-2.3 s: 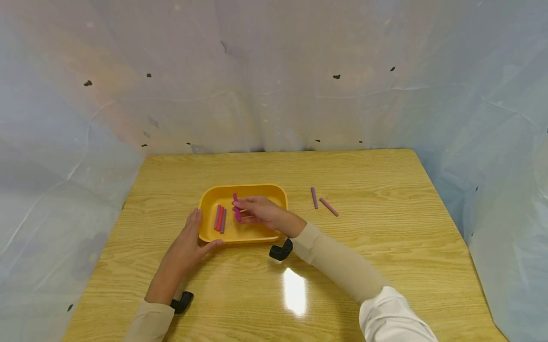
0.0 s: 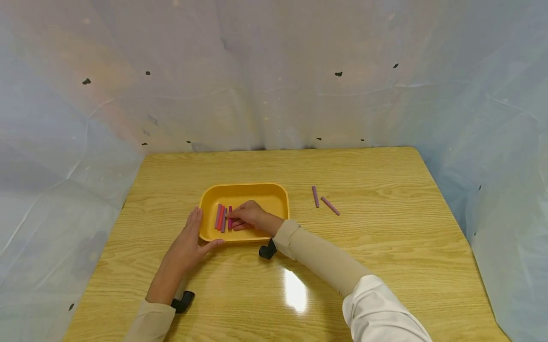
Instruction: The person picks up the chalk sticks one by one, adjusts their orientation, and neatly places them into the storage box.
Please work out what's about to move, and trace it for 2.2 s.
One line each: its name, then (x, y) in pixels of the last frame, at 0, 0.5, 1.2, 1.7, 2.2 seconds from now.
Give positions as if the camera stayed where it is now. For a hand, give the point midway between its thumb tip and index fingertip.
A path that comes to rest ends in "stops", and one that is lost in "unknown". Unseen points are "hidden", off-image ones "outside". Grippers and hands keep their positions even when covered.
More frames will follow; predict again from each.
right hand: (223, 218) (223, 218) (224, 217) (222, 213) (240, 195)

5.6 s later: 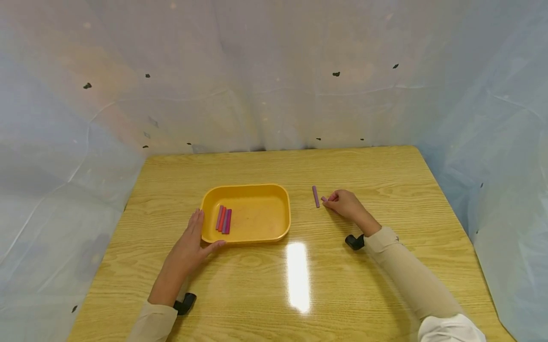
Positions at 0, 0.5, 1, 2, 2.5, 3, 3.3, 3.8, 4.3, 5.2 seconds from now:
light pink chalk stick: (328, 203) (329, 202) (331, 201) (317, 193) (304, 192) (293, 194) (283, 196) (270, 201) (258, 203) (243, 209)
right hand: (325, 204) (325, 203) (326, 198) (313, 188) (300, 190) (288, 190) (278, 192) (264, 196) (253, 199) (238, 205)

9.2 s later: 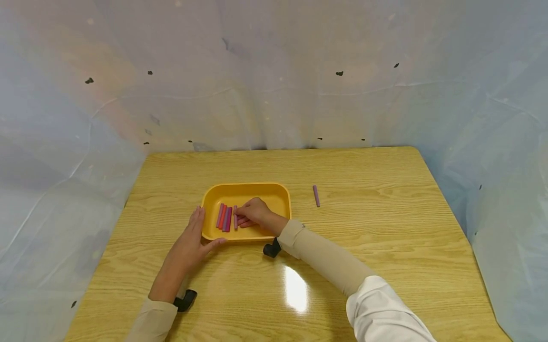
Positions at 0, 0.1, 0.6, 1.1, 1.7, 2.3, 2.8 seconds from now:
right hand: (230, 215) (230, 215) (231, 215) (230, 215) (232, 211) (232, 204) (259, 187)

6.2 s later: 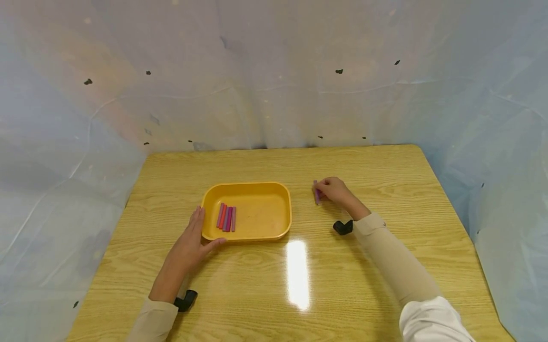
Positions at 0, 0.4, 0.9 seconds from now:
light purple chalk stick: (316, 193) (314, 190) (310, 182)
right hand: (312, 190) (310, 185) (308, 177)

